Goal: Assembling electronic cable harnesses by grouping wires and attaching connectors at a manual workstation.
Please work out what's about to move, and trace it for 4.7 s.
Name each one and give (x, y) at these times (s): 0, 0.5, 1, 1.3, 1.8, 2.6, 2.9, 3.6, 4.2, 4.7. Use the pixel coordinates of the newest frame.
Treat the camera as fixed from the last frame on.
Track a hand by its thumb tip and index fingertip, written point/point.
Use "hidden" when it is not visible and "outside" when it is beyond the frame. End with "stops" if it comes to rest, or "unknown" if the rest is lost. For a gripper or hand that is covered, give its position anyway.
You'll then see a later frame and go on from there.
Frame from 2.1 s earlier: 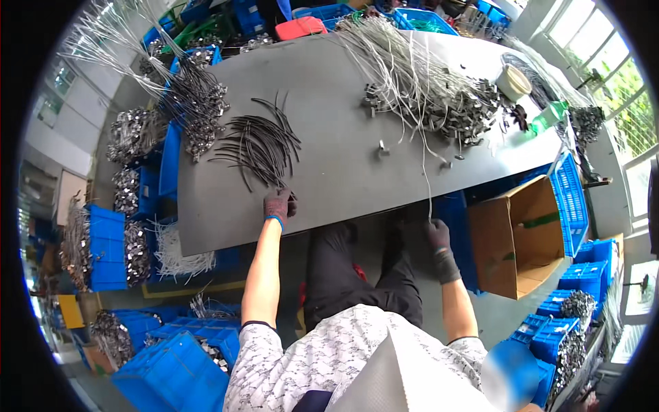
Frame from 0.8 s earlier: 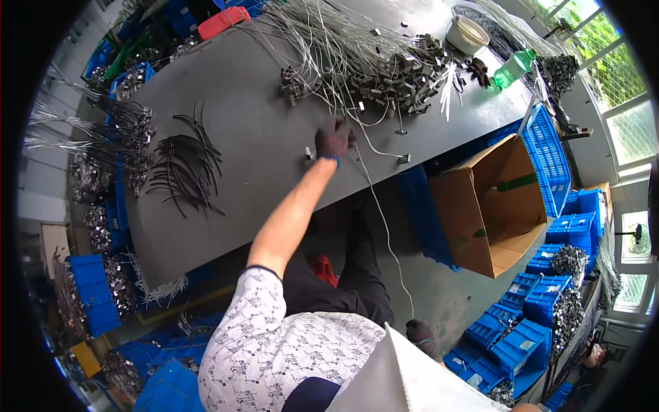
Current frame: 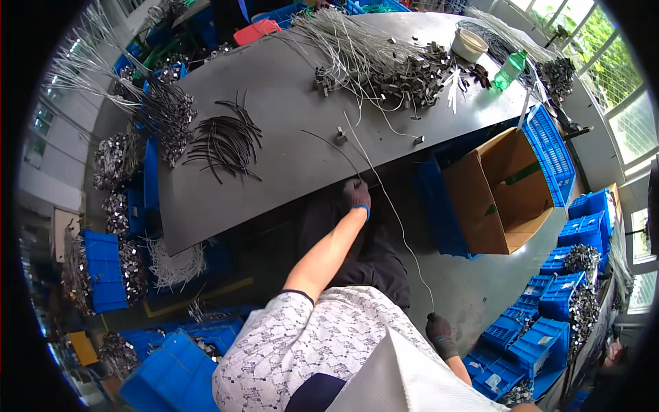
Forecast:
white wire with metal connector: (396, 216) (404, 234) (404, 218) (387, 215) (374, 189) (350, 144) (338, 116) (328, 124) (328, 114) (334, 102)
black sleeve tube: (334, 146) (328, 114) (342, 120) (357, 157) (349, 127) (334, 123) (348, 131) (325, 118) (338, 130) (353, 135)
left hand: (362, 182)/(359, 183) (356, 137)/(357, 139) (377, 138)/(377, 139) (386, 206)/(385, 205) (364, 154)/(370, 160) (347, 137)/(354, 143) (369, 167)/(373, 177) (345, 138)/(350, 145) (352, 155)/(357, 160) (368, 183)/(370, 180)
right hand: (431, 320)/(430, 318) (442, 343)/(440, 338) (433, 332)/(432, 329) (430, 314)/(428, 311) (404, 253)/(404, 247) (384, 213)/(384, 209) (376, 202)/(375, 199) (371, 207)/(365, 223) (366, 195)/(363, 212) (368, 170)/(368, 174)

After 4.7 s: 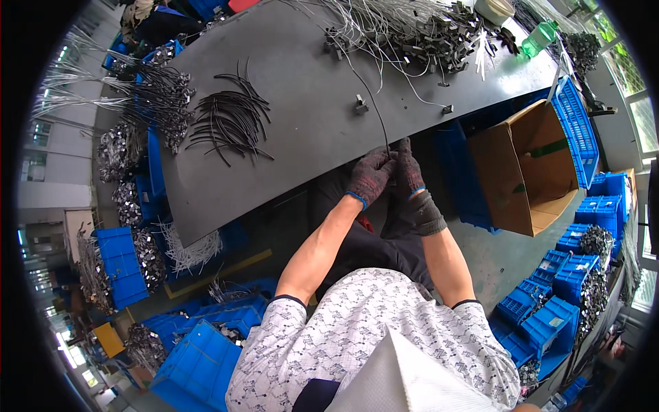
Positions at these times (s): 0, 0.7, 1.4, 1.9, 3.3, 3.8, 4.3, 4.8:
white wire with metal connector: (352, 70) (308, 62) (310, 55) stops
black sleeve tube: (376, 108) (326, 98) (328, 91) stops
white wire with metal connector: (402, 67) (402, 67) (415, 110) (415, 167) (361, 95) (327, 81) (340, 56) (320, 54)
black sleeve tube: hidden hidden (248, 138) hidden (382, 125) (368, 114) (353, 90) (337, 88)
left hand: (394, 161)/(396, 156) (337, 136)/(338, 136) (268, 157)/(263, 161) (377, 154)/(375, 149) (399, 136)/(404, 147) (403, 160)/(398, 161) (357, 118)/(363, 129) (271, 138)/(259, 143)
right hand: (394, 146)/(392, 148) (434, 113)/(442, 96) (439, 223)/(436, 219) (446, 301)/(446, 299) (421, 216)/(420, 211) (400, 177)/(405, 170) (417, 119)/(417, 114) (429, 61)/(423, 55)

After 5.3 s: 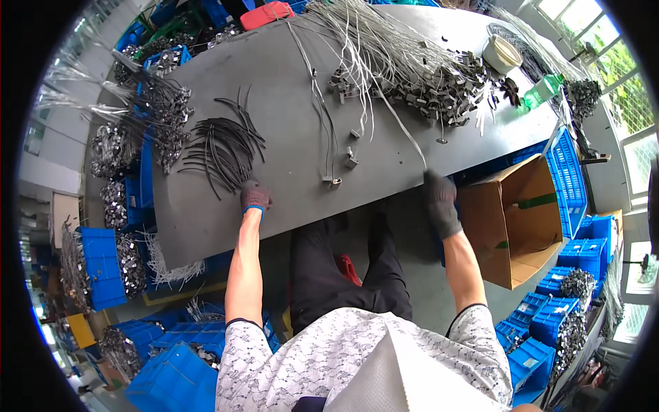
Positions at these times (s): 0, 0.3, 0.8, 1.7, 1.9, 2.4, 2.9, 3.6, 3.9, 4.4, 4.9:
white wire with metal connector: (381, 95) (412, 162) (413, 242) (392, 230) (372, 210) (358, 144) (368, 138) (272, 111) stops
black sleeve tube: (235, 165) (273, 181) (381, 171) (365, 143) (331, 126) (377, 180) (367, 182) (285, 147) stops
white wire with metal connector: hidden hidden hidden hidden hidden hidden hidden (369, 82) (392, 81) (380, 86) (386, 107)
black sleeve tube: hidden hidden hidden hidden hidden hidden hidden hidden (256, 150) (285, 149) (356, 158)
left hand: (268, 191)/(267, 198) (303, 191)/(306, 193) (410, 196)/(410, 197) (373, 164)/(371, 165) (348, 135)/(351, 142) (386, 208)/(387, 216) (375, 212)/(378, 212) (272, 167)/(266, 169) (274, 175)/(267, 173) (310, 186)/(308, 190) (388, 189)/(389, 192)
right hand: (428, 175)/(430, 176) (432, 269)/(432, 272) (422, 342)/(423, 343) (432, 321)/(433, 322) (430, 316)/(430, 315) (395, 229)/(386, 233) (389, 195)/(374, 202) (371, 151)/(376, 151) (402, 147)/(394, 154) (406, 144)/(406, 150) (400, 188)/(398, 184)

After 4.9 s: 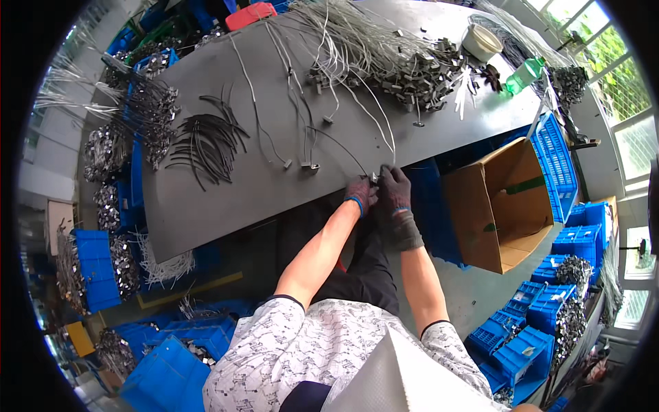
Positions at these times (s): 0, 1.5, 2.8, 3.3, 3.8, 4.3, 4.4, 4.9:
white wire with metal connector: (369, 93) (398, 215) (333, 153) (338, 182) (335, 177) (302, 121) (303, 119) (336, 134)
black sleeve tube: (341, 144) (326, 79) (269, 75) (302, 110) (277, 127) (332, 153) (331, 154) (357, 181)
left hand: (373, 174)/(374, 177) (375, 124)/(378, 128) (307, 116)/(324, 121) (324, 135)/(328, 135) (326, 150)/(333, 157) (378, 192)/(380, 199) (375, 190)/(377, 195) (374, 198)/(377, 199)
right hand: (383, 171)/(382, 169) (411, 348)/(412, 348) (378, 256)/(379, 249) (388, 264)/(388, 255) (393, 251)/(394, 245) (375, 227)/(373, 224) (373, 226)/(373, 224) (394, 212)/(382, 206)

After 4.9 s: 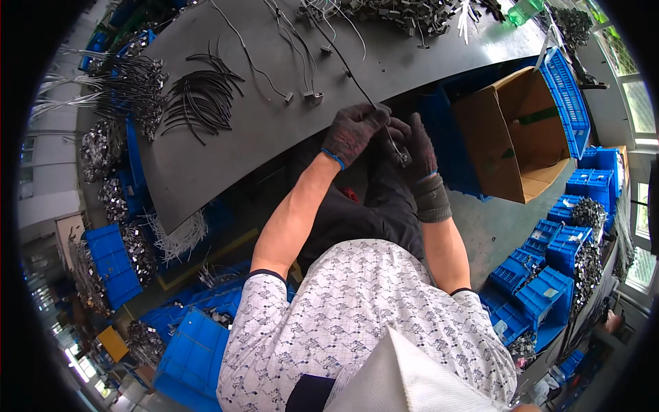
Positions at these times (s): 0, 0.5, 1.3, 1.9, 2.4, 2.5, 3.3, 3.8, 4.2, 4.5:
white wire with metal connector: (332, 46) (285, 32) (267, 19) stops
black sleeve tube: (362, 93) (317, 73) (279, 50) stops
white wire with metal connector: (350, 23) (350, 23) (337, 6) (405, 88) (407, 151) (403, 149) (327, 34) (280, 25) stops
black sleeve tube: hidden hidden (224, 81) (272, 68) (340, 58) (308, 34) (352, 75) (291, 60) stops
white wire with metal connector: hidden hidden outside outside outside outside outside outside outside (318, 6)
left hand: (384, 112)/(387, 114) (354, 110)/(359, 107) (247, 93)/(246, 97) (334, 110)/(336, 111) (382, 78)/(384, 81) (353, 46)/(356, 50) (378, 118)/(379, 120) (266, 81)/(265, 84) (245, 71)/(238, 81) (246, 86)/(242, 91)
right hand: (407, 128)/(393, 124) (391, 104)/(370, 104) (357, 67)/(365, 74) (450, 230)/(450, 230) (436, 279)/(438, 279) (441, 276)/(442, 274) (384, 106)/(382, 103) (337, 48)/(344, 49) (340, 43)/(345, 47) (371, 79)/(367, 76)

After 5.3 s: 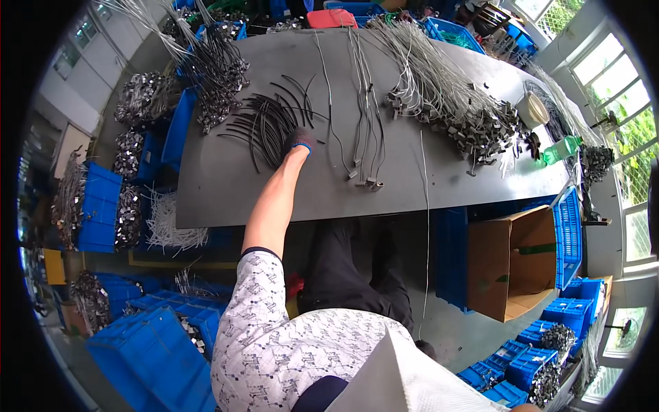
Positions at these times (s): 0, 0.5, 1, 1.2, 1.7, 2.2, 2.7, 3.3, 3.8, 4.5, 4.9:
white wire with metal connector: (428, 227) (430, 232) (427, 225) (423, 229) (416, 246) (406, 257) (383, 179) (342, 112) (357, 102) (329, 92) (329, 92)
black sleeve tube: (306, 105) (308, 96) (299, 98) (311, 122) (390, 168) (387, 130) (371, 146) (356, 155) (364, 146) (337, 130) (337, 130)
left hand: (318, 148)/(315, 147) (326, 117)/(319, 121) (312, 126)/(316, 130) (338, 151)/(337, 150) (422, 201)/(422, 203) (399, 154)/(397, 154) (395, 185)/(394, 194) (382, 199)/(376, 203) (379, 193)/(379, 196) (308, 141)/(303, 143) (311, 141)/(301, 146)
right hand: (416, 347)/(414, 344) (415, 355)/(414, 354) (417, 345)/(417, 345) (419, 341)/(419, 341) (413, 362)/(414, 359) (420, 353)/(418, 350) (404, 273)/(404, 267) (384, 204)/(385, 197) (385, 185)/(383, 182) (360, 85)/(368, 76) (388, 104)/(387, 104)

